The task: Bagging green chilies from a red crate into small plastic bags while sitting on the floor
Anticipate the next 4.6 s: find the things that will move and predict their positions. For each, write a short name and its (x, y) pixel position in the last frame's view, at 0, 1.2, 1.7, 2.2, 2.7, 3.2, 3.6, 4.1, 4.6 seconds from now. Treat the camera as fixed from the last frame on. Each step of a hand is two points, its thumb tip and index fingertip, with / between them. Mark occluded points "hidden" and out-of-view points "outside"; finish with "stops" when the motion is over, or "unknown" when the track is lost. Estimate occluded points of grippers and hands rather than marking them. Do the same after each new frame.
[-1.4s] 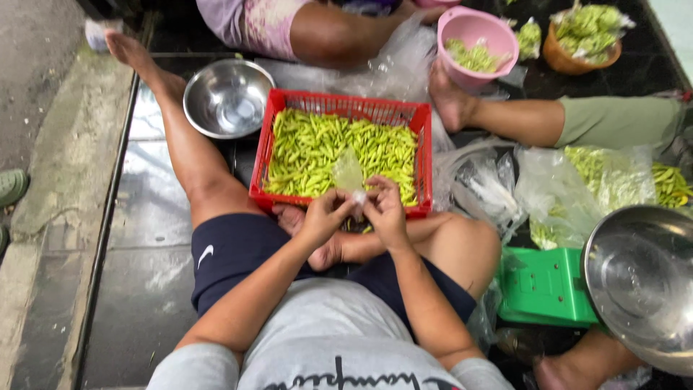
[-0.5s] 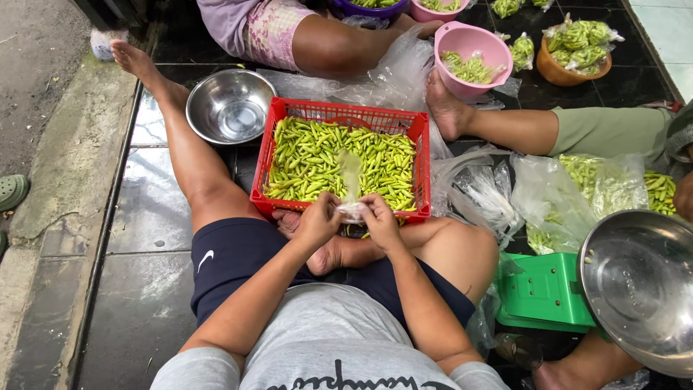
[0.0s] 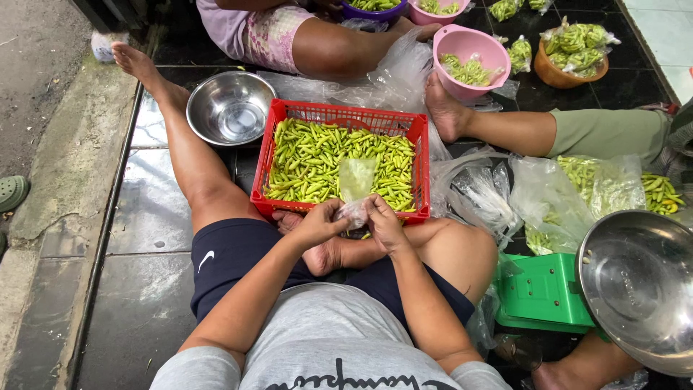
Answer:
small clear plastic bag: (355, 190) (346, 207) (352, 203) (351, 185) (338, 166) (323, 152) stops
left hand: (349, 222)/(348, 214) (341, 212)/(345, 204) (342, 214)/(340, 186) (350, 186)/(348, 184) (347, 180)/(349, 152) (331, 160)/(319, 137) (334, 162)/(323, 136) (332, 159)/(321, 132) (337, 166)/(327, 139)
right hand: (366, 200)/(363, 204) (351, 210)/(357, 211) (355, 216)/(361, 199) (354, 198)/(352, 193) (341, 172)/(335, 165) (348, 155)/(371, 139) (350, 163)/(360, 142) (334, 180)/(345, 165) (347, 182)/(350, 166)

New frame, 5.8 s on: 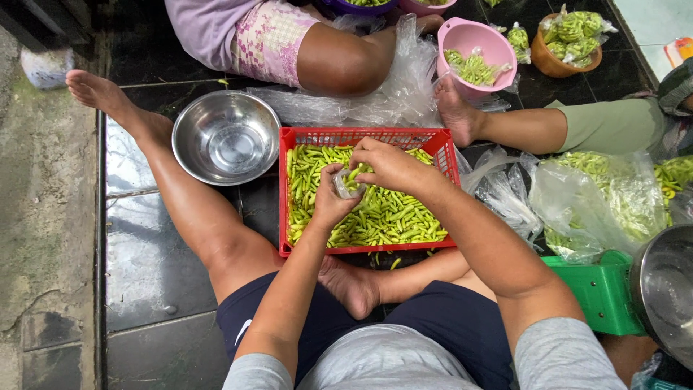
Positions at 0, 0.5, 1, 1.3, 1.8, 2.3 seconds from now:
small clear plastic bag: (346, 184) (341, 185) (340, 184) (348, 183) (352, 184) (358, 199)
handful of green chilies: (356, 175) (350, 188) (344, 183) (351, 184) hidden hidden
left hand: (363, 192)/(340, 167) (366, 197)/(339, 162) (356, 191)/(329, 161) (348, 184)/(342, 168) (347, 181)/(346, 184) (355, 191)/(353, 193)
right hand: (356, 181)/(353, 169) (358, 186)/(341, 174) (356, 180)/(360, 165) (360, 183)/(364, 170) (358, 194)/(348, 190) (356, 208)/(359, 189)

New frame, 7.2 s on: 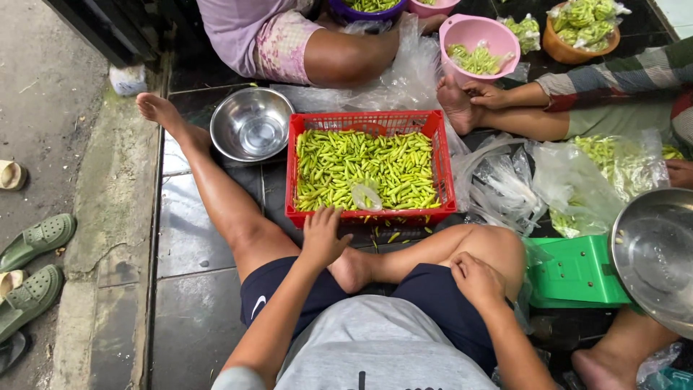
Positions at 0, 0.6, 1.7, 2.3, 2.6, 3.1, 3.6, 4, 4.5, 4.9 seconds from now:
small clear plastic bag: (366, 197) (366, 197) (366, 197) (366, 197) (358, 202) (354, 192) (346, 187) (329, 181) (333, 188) (333, 188)
left hand: (351, 240)/(340, 209) (355, 256)/(348, 226) (335, 149)/(333, 139) (353, 188)/(345, 160) (357, 204)/(343, 186) (349, 195)/(345, 183) (356, 206)/(352, 166) (346, 196)/(337, 173) (350, 204)/(341, 175) (350, 206)/(344, 178)
right hand: (452, 267)/(454, 265) (451, 256)/(455, 256) (449, 260)/(449, 259) (441, 260)/(443, 261) (404, 228)/(405, 222) (369, 189)/(367, 177) (362, 193)/(351, 182) (350, 166)/(343, 159) (346, 209)/(363, 189) (356, 205)/(356, 195)

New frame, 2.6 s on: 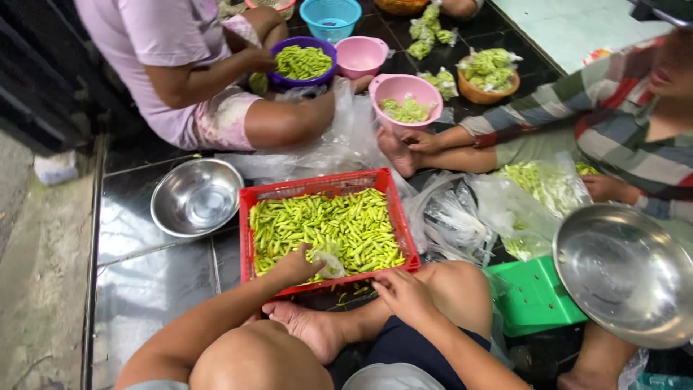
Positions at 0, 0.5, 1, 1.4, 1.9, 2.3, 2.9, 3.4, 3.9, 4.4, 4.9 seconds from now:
small clear plastic bag: (328, 263) (323, 253) (314, 251) (296, 245) (301, 252) (301, 252) (297, 251) (295, 250) stops
handful of green chilies: hidden hidden hidden hidden (328, 258) (333, 256) (315, 232) (308, 241) (297, 243) (289, 250) (298, 240)
left hand: (327, 264)/(312, 247) (318, 256)/(313, 243) (326, 269)/(318, 227) (315, 258)/(304, 235) (320, 266)/(309, 236) (320, 268)/(311, 239) (318, 265)/(308, 240) (317, 261)/(307, 241) (316, 260)/(302, 241) (312, 264)/(300, 245) (299, 249)/(289, 232)
right hand: (377, 284)/(377, 278) (337, 248)/(334, 236) (331, 254)/(318, 244) (316, 228)/(309, 222) (316, 270)/(332, 247) (326, 265)/(326, 253) (317, 235)/(309, 227) (310, 247)/(301, 239) (302, 244)/(282, 238) (298, 249)/(281, 240) (303, 238)/(302, 226)

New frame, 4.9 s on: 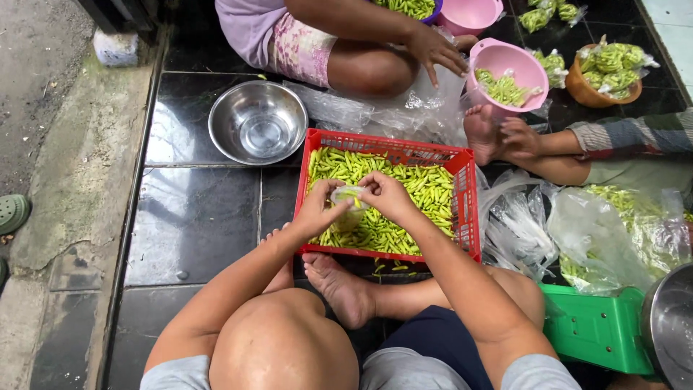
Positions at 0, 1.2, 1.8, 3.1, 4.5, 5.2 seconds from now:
small clear plastic bag: (349, 206) (389, 186) (415, 215) (440, 195) (406, 217) (402, 244)
left hand: (351, 207)/(341, 186) (383, 204)/(387, 193) (377, 245)/(380, 230) (383, 204)/(390, 245) (386, 233)/(389, 218) (381, 207)/(365, 185)
right hand: (357, 197)/(358, 183) (418, 170)/(425, 138) (508, 190)/(534, 165) (412, 191)/(404, 207) (381, 214)/(381, 215) (389, 226)/(388, 216)

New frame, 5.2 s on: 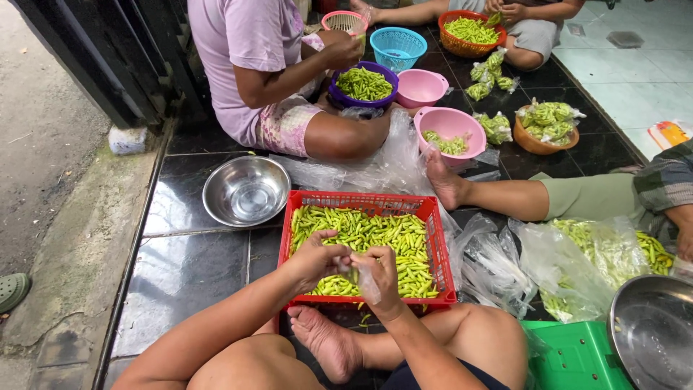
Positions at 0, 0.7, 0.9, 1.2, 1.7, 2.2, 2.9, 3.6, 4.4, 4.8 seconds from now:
small clear plastic bag: (364, 280) (359, 270) (359, 270) (359, 267) (356, 277) (365, 294) (431, 130) stops
small clear plastic bag: hidden hidden hidden hidden hidden hidden hidden (471, 223) (366, 243) (327, 236)
left hand: (349, 251)/(336, 234) (355, 259)/(366, 232) (358, 258)/(366, 248) (359, 257)/(363, 243) (357, 264)/(357, 244) (362, 279)/(368, 250) (367, 286)/(376, 268) (365, 282)/(373, 268) (356, 259)/(351, 258) (352, 259)/(347, 253)
right hand: (354, 266)/(353, 257) (354, 260)/(360, 245) (358, 258)/(366, 254) (358, 257)/(367, 255) (351, 294)/(352, 258) (364, 309)/(363, 285) (452, 249)/(458, 234) (474, 238)/(476, 235) (390, 240)/(398, 226) (369, 262)/(368, 251)

